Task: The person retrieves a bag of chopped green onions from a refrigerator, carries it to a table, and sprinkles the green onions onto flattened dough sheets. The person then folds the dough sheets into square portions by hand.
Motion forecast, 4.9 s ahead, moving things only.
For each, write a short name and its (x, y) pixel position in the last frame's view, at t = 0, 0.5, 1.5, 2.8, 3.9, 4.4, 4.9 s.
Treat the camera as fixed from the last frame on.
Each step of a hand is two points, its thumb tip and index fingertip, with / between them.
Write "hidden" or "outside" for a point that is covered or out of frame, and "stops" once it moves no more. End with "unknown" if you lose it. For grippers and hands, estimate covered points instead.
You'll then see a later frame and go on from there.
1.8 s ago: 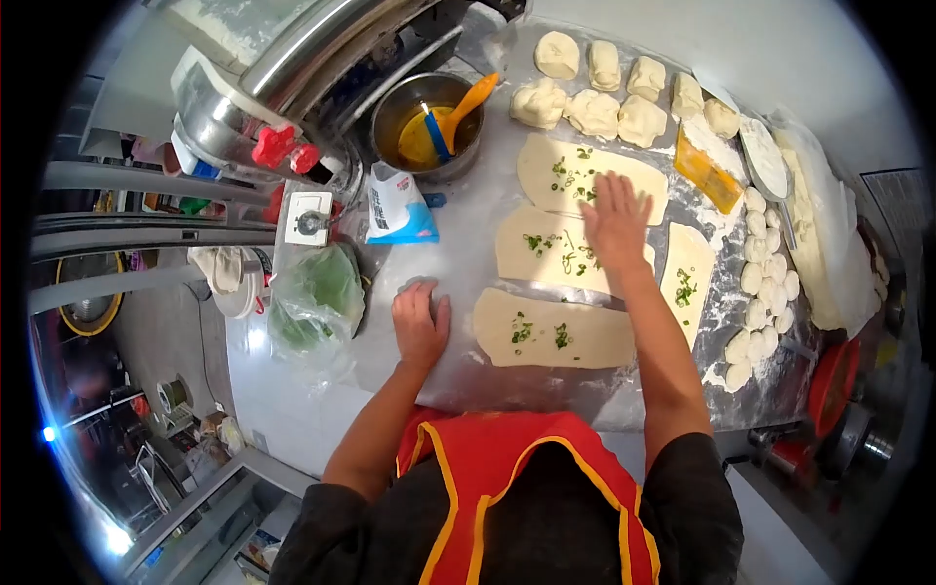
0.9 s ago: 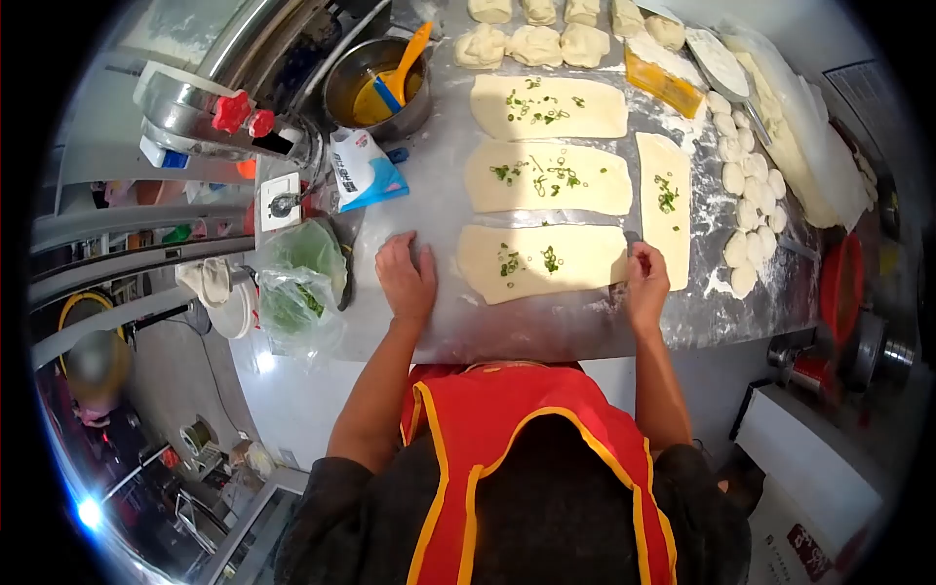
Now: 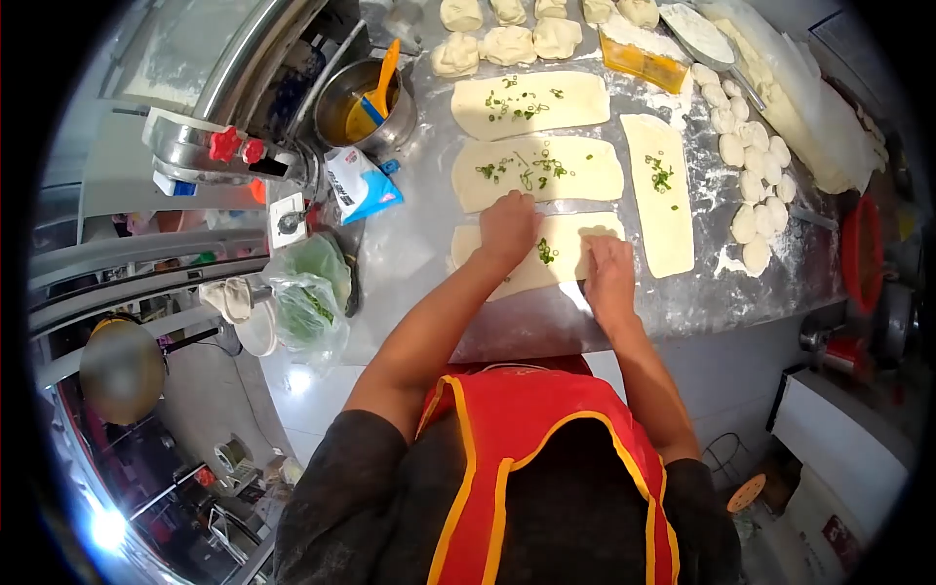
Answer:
dough sheet with green onions: (544, 253) (540, 253) (536, 254) (526, 255) (545, 260) (523, 261) (520, 259)
left hand: (536, 216)/(528, 215) (525, 225)/(519, 228) (531, 214)/(524, 213) (469, 277)/(478, 254) (596, 227)/(604, 213) (549, 229)/(560, 227) (509, 231)/(526, 229)
right hand: (590, 258)/(585, 245) (574, 288)/(576, 258) (580, 235)/(579, 226) (565, 279)/(555, 260) (620, 267)/(632, 257) (576, 283)/(576, 278) (537, 285)/(537, 264)

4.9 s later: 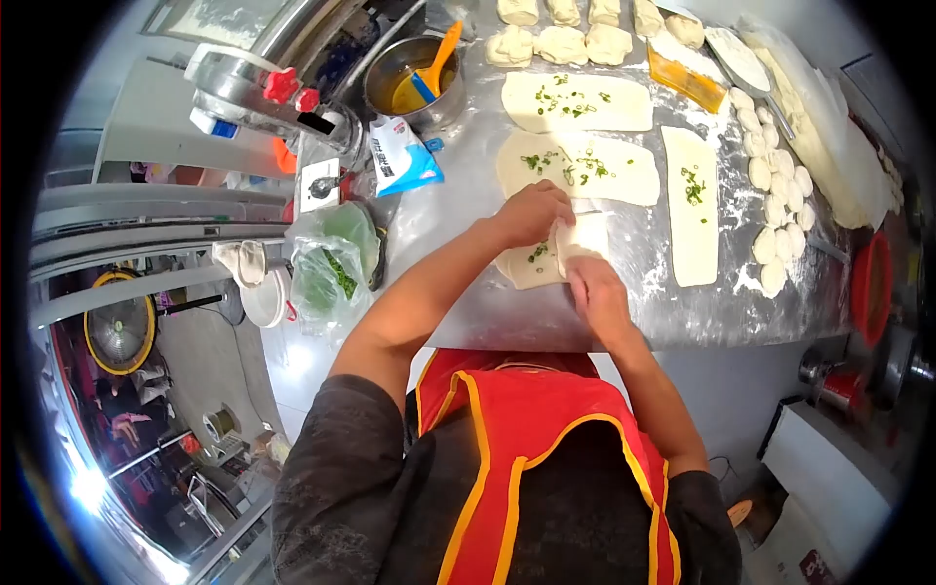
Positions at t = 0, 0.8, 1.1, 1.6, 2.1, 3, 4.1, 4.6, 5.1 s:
dough sheet with green onions: (553, 252) (548, 240) (537, 244) (529, 226) (528, 216) (538, 248) (560, 294) (492, 270) (478, 267)
left hand: (549, 222)/(565, 222) (566, 263)/(560, 235) (542, 236)/(556, 232) (522, 256)/(513, 239) (515, 254)/(502, 239) (493, 259)/(484, 250) (529, 282)/(519, 267) (477, 248)/(457, 231) (597, 228)/(592, 206)
right hand: (573, 277)/(575, 256) (589, 245)/(604, 242) (548, 251)/(560, 244) (521, 248)/(529, 217) (522, 235)/(522, 202) (554, 244)/(562, 225) (553, 292)/(559, 278) (657, 184)/(665, 179) (617, 166)/(621, 166)

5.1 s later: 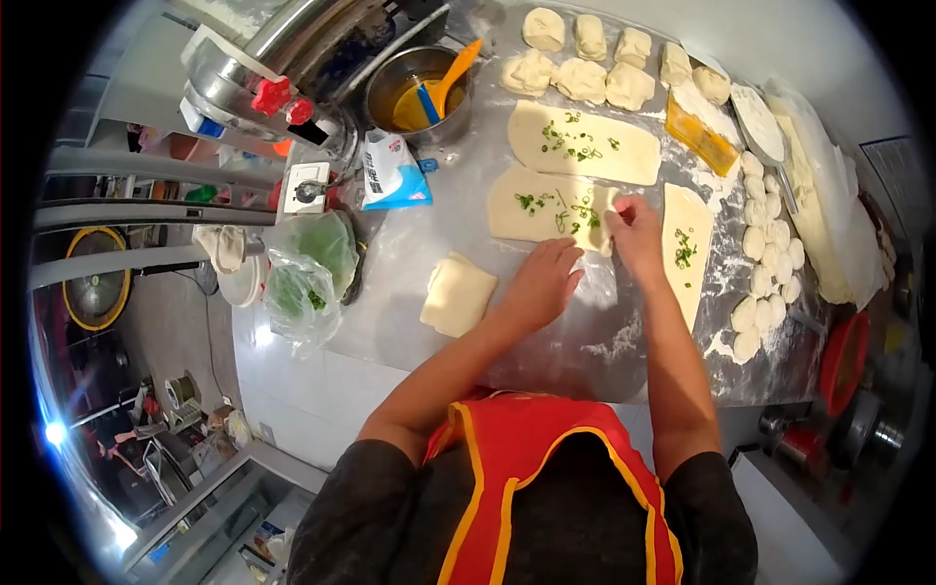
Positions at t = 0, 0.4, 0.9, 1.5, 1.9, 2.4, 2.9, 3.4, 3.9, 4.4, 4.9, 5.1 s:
dough sheet with green onions: (556, 209) (535, 204) (548, 208) (546, 211) (544, 205) (547, 207) (518, 200) (502, 204) (519, 204) stops
left hand: (580, 276)/(579, 254) (567, 265)/(562, 231) (561, 258)/(558, 221) (538, 274)/(537, 247) (568, 279)/(569, 243) (590, 252)/(573, 213) (511, 209)/(493, 192) (491, 209)/(484, 202) (631, 289)/(639, 272) (675, 261)/(688, 235) (671, 247)/(679, 219) (678, 259)/(692, 233)
right hand: (611, 213)/(615, 213) (575, 209)/(578, 192) (631, 237)/(637, 219) (621, 255)/(623, 256) (579, 239)/(576, 220) (586, 208)/(590, 209) (542, 202)/(541, 190) (497, 205)/(499, 168) (710, 292)/(713, 274) (702, 281)/(698, 258) (691, 262)/(688, 238) (710, 253)/(711, 229)

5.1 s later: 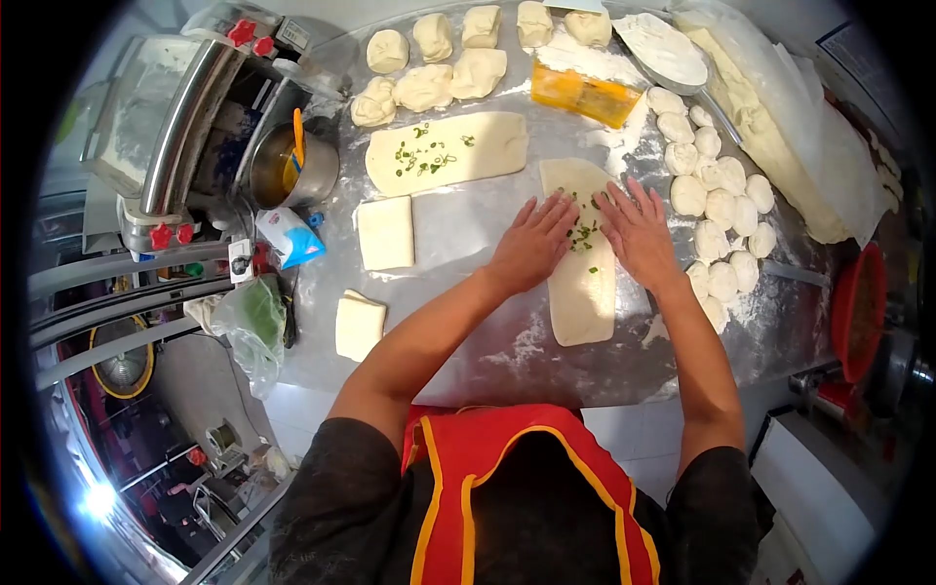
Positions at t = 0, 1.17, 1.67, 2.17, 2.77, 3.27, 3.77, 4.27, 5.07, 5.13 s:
dough sheet with green onions: (579, 252) (581, 240) (580, 221) (580, 221) (580, 190) (579, 188) (590, 198) (595, 269) (501, 309) (501, 309)
dough sheet with green onions: (446, 152) (446, 152) (446, 152) (446, 152) (446, 152) (446, 152) (446, 152) (446, 152) (418, 153) (409, 155)
left hand: (565, 244)/(574, 210) (554, 313)/(554, 306) (552, 240)/(547, 224) (551, 284)/(559, 259) (565, 170)/(557, 172) (561, 189)/(541, 157) (577, 207)/(563, 183) (574, 271)/(559, 249) (419, 202)/(405, 177) (418, 203)/(407, 177)
right hand: (605, 227)/(600, 198) (618, 301)/(616, 298) (612, 237)/(614, 222) (611, 280)/(600, 256) (610, 173)/(608, 167) (599, 183)/(608, 163) (604, 211)/(617, 189) (613, 266)/(621, 254) (455, 128)/(467, 132) (426, 134)/(437, 138)

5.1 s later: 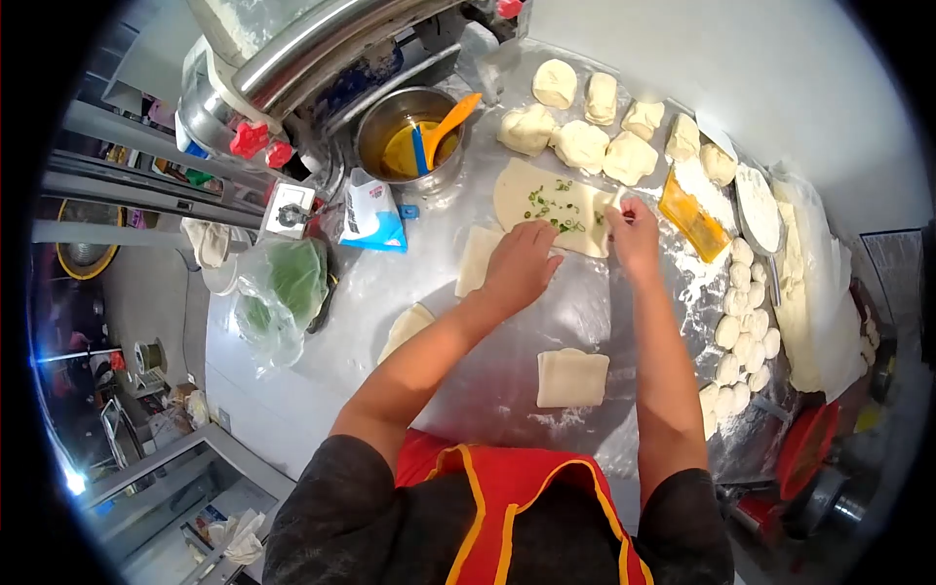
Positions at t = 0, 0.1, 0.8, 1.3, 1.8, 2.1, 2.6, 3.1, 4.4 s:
dough sheet with green onions: (556, 206) (550, 204) (539, 196) (546, 200) (529, 195) (528, 199) (531, 190) (511, 203) (511, 203)
left hand: (558, 262)/(555, 232) (558, 263)/(555, 232) (568, 265)/(560, 214) (572, 202)/(569, 198) (504, 186)/(489, 179) (512, 193)/(499, 187) (509, 175)/(506, 163) (472, 233)/(460, 209) (544, 374)/(544, 342)
right hand: (609, 208)/(614, 216) (590, 202)/(594, 210) (558, 218)/(571, 183) (574, 200)/(579, 207) (544, 197)/(551, 192) (529, 192)/(539, 191) (536, 192)/(534, 193) (549, 255)/(555, 246) (696, 281)/(719, 277)

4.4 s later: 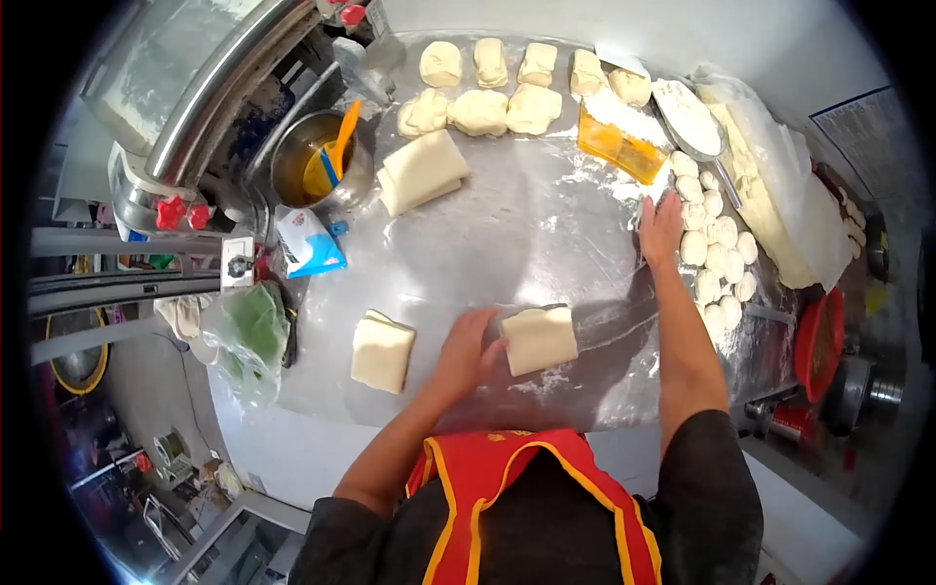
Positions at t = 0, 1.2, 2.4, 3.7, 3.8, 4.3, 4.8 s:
dough sheet with green onions: (382, 352) (375, 364) (546, 326) (547, 326) (557, 323) (591, 334) (603, 331)
dough sheet with green onions: (540, 339) (534, 234) (526, 175) stops
cleaver with wooden handle: hidden hidden hidden (818, 166) (818, 166) (818, 166) (796, 149)
left hand: (502, 342)/(493, 310) (404, 320)/(379, 300) (533, 278)/(526, 246) (554, 332)/(545, 294) (555, 335)/(545, 298) (593, 330)/(580, 297) (672, 299)/(660, 272)
right hand: (640, 206)/(664, 196) (538, 241)/(536, 210) (557, 327)/(556, 294) (536, 337)/(552, 295) (561, 336)/(577, 292) (833, 202)/(838, 192) (809, 161)/(806, 155)

